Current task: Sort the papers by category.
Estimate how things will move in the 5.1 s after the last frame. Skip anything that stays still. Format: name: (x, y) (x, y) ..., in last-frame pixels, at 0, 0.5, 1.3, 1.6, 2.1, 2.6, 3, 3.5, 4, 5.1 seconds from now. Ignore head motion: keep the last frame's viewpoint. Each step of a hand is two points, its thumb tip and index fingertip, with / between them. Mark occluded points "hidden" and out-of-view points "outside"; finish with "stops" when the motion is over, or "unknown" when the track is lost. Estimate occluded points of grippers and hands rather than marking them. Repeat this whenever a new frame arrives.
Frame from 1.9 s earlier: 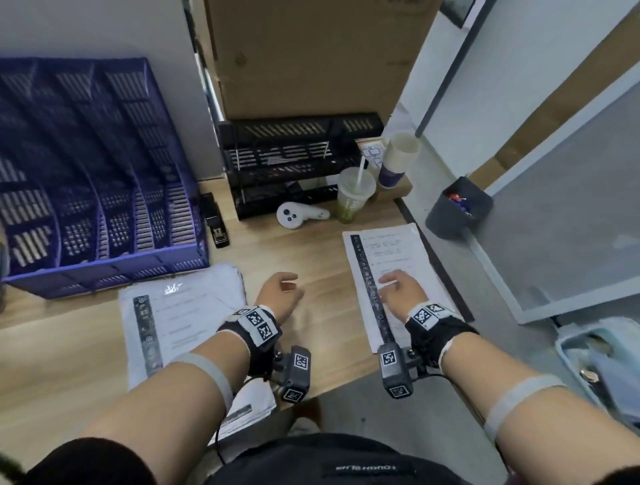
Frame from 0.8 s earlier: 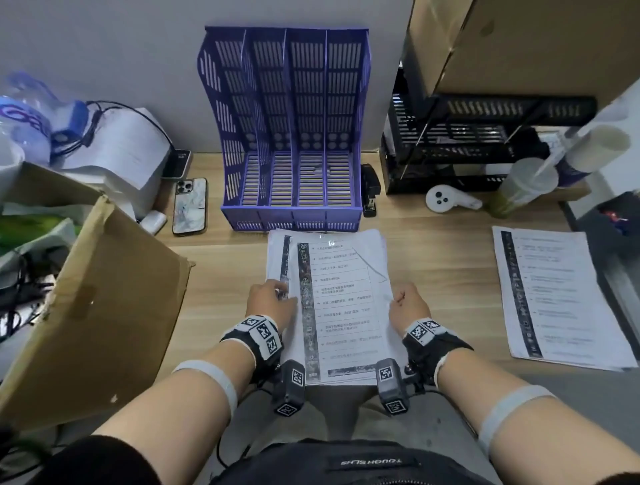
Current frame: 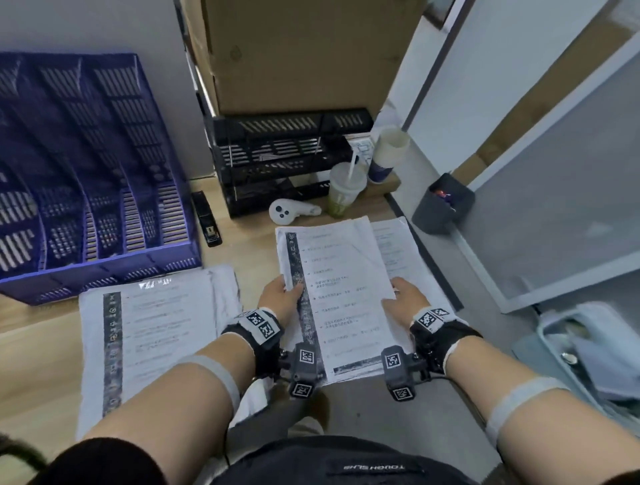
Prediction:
black-striped printed sheets with footer bar: (340, 298) (399, 269) (406, 272) (406, 272) (406, 272) (406, 272) (406, 272) (406, 272) hidden hidden
black-striped printed sheets: (150, 340) (150, 340) (175, 360) (179, 361) (228, 328) (309, 296) (344, 290) (341, 292) (394, 264) (398, 275)
white sheets with a few text lines: hidden hidden hidden hidden (137, 336) (137, 336) (137, 336) (137, 336) (137, 336) (175, 363)
left hand: (301, 284)/(305, 286) (369, 256)/(362, 259) (108, 363)/(84, 362) (91, 372)/(92, 361) (174, 320)/(144, 319) (283, 266)/(249, 262) (318, 270)/(296, 268) (309, 296)/(294, 286) (361, 275)/(361, 267) (91, 372)/(82, 366)
right hand: (385, 300)/(380, 289) (453, 259)/(455, 250) (218, 344)/(212, 343) (208, 349)/(218, 342) (263, 310)/(261, 301) (345, 287)/(344, 277) (386, 284)/(382, 279) (372, 304)/(365, 299) (437, 267)/(438, 256) (207, 349)/(213, 344)

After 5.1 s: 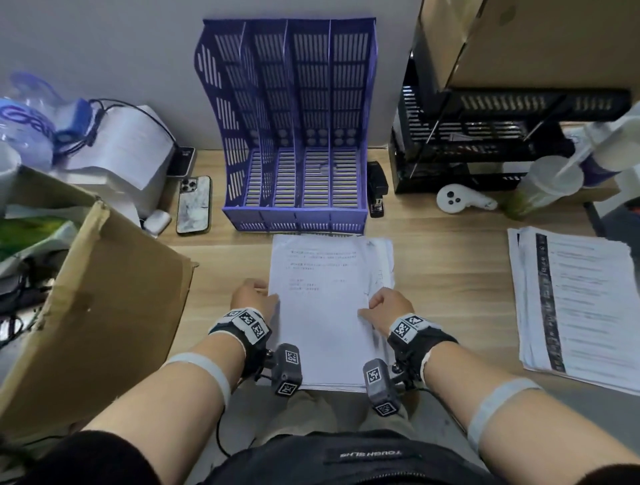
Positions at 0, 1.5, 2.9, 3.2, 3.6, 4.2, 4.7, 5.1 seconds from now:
white sheets with a few text lines: (322, 310) (382, 305) (234, 302) stops
faintly printed white sheet: hidden hidden (389, 317) (430, 305) (483, 289) (496, 293) stops
printed grid table form: hidden hidden hidden (398, 320) (398, 320) (397, 311) (348, 309) (378, 303)
left hand: (275, 295)/(268, 288) (337, 294)/(320, 286) (335, 308)/(339, 303) (338, 301)/(332, 287) (337, 295)/(316, 281) (324, 297)/(318, 297) (288, 292)/(284, 296) (318, 279)/(320, 277)
right hand: (363, 311)/(371, 309) (439, 305)/(426, 290) (435, 320)/(436, 316) (493, 309)/(482, 299) (546, 297)/(542, 277) (419, 306)/(422, 294) (395, 316)/(392, 306) (404, 308)/(400, 300)

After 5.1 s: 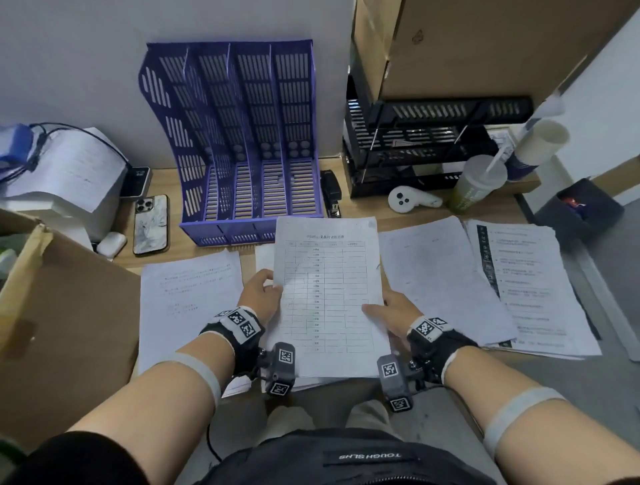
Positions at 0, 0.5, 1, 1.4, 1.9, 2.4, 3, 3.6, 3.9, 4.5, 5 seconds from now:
printed grid table form: (327, 297) (446, 280) (441, 285) (441, 285) (441, 285) hidden hidden hidden hidden hidden hidden
off-white lined form: hidden (329, 308) (316, 315) (325, 303) (382, 243) (437, 276) (445, 283) stops
titled text document with ragged edge: hidden hidden hidden hidden (336, 352) (336, 352) (330, 307) (325, 310) (317, 314) (336, 307) (333, 309)
left hand: (280, 285)/(281, 283) (321, 282)/(319, 276) (267, 310)/(266, 307) (274, 283)/(256, 271) (349, 225)/(351, 228) (379, 278)/(379, 272) (279, 309)/(283, 310) (282, 323)/(278, 320) (263, 326)/(262, 320) (312, 317)/(309, 315) (304, 299)/(285, 288)
right hand: (363, 304)/(360, 297) (489, 277)/(493, 265) (357, 307)/(361, 302) (370, 290)/(361, 282) (442, 222)/(482, 200) (488, 292)/(487, 287) (372, 307)/(376, 297) (362, 316)/(375, 301) (358, 315)/(368, 303) (376, 312)/(384, 300) (384, 323)/(377, 312)

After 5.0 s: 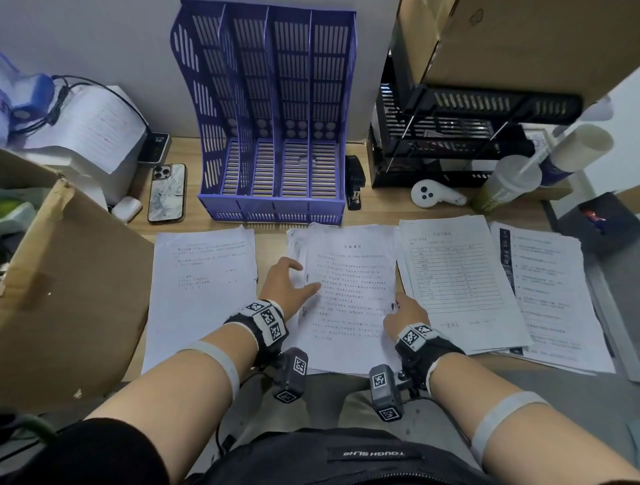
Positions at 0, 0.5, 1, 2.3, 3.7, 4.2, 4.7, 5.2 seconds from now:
titled text document with ragged edge: (348, 297) (363, 303) (336, 289) (205, 299) stops
multi-page printed text document: hidden hidden hidden (346, 299) (244, 277) (320, 293) (348, 289) (361, 315)
left hand: (319, 284)/(300, 271) (330, 277)/(307, 258) (298, 265)/(301, 263) (298, 293)/(298, 280) (200, 267)/(203, 251) (293, 297)/(278, 276) (316, 271)/(302, 232) (370, 252)/(373, 249)
right hand: (396, 317)/(390, 305) (413, 328)/(407, 326) (371, 288)/(373, 285) (396, 307)/(401, 308) (391, 296)/(398, 287) (360, 300)/(360, 284) (402, 288)/(400, 305) (397, 257)/(388, 246)

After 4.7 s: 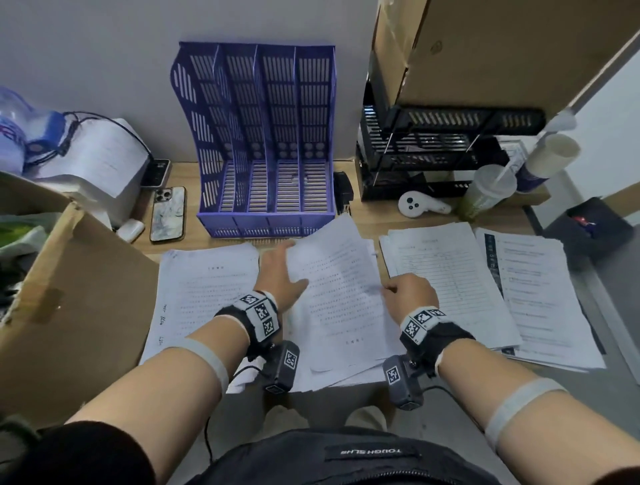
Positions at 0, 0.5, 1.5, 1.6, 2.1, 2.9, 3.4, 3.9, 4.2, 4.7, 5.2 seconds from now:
multi-page printed text document: (338, 295) (350, 317) (310, 258) (277, 274) (202, 317) (202, 317) (202, 317) (202, 317) hidden hidden hidden
off-white half-page text sheet: hidden hidden hidden hidden (328, 293) (359, 318) (368, 324) (327, 294) (225, 303) (203, 308) (203, 308)
contract with title cover page: hidden hidden hidden hidden hidden hidden hidden hidden (342, 303) (339, 316) (348, 323)
left hand: (308, 280)/(294, 244) (358, 259)/(361, 257) (279, 217)/(277, 216) (243, 233)/(238, 231) (216, 293)/(215, 278) (296, 318)/(282, 297) (302, 322)/(282, 318) (290, 304)/(291, 310) (180, 318)/(175, 306) (297, 318)/(297, 318) (303, 319)/(293, 309)
right hand: (391, 293)/(389, 309) (382, 262)/(374, 253) (351, 257)/(350, 250) (321, 280)/(312, 274) (284, 309)/(282, 302) (418, 327)/(414, 323) (415, 339)/(416, 340) (378, 308)/(368, 300) (292, 320)/(289, 309) (386, 334)/(392, 325) (403, 328)/(399, 323)

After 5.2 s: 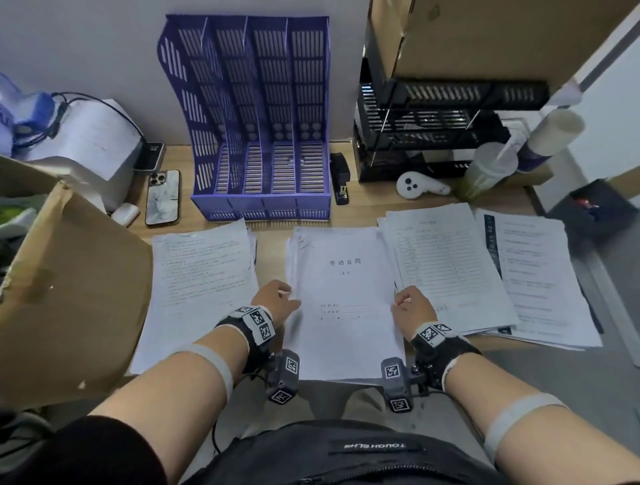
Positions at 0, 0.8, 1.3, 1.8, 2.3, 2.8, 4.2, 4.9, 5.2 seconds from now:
contract with title cover page: (344, 303) (238, 296) (203, 295) (194, 286) (194, 286) (194, 286) hidden hidden hidden
sheets of dense paragraph text: hidden (308, 284) (308, 284) (308, 284) (334, 302) (333, 305) (290, 235) (191, 283) (191, 283)
printed sheet with small pictures: hidden hidden hidden hidden hidden hidden (317, 315) (317, 315) (333, 300)
left hand: (300, 300)/(289, 291) (206, 296)/(204, 293) (160, 299)/(150, 298) (275, 288)/(277, 281) (295, 297)/(289, 296) (292, 295)/(286, 295) (234, 224)/(237, 228) (252, 276)/(249, 268) (290, 299)/(284, 300)
right hand: (400, 308)/(396, 304) (290, 292)/(292, 285) (259, 300)/(268, 284) (355, 293)/(363, 281) (376, 311)/(376, 309) (380, 316)/(385, 313) (333, 249)/(337, 249) (349, 297)/(351, 291) (382, 320)/(389, 320)

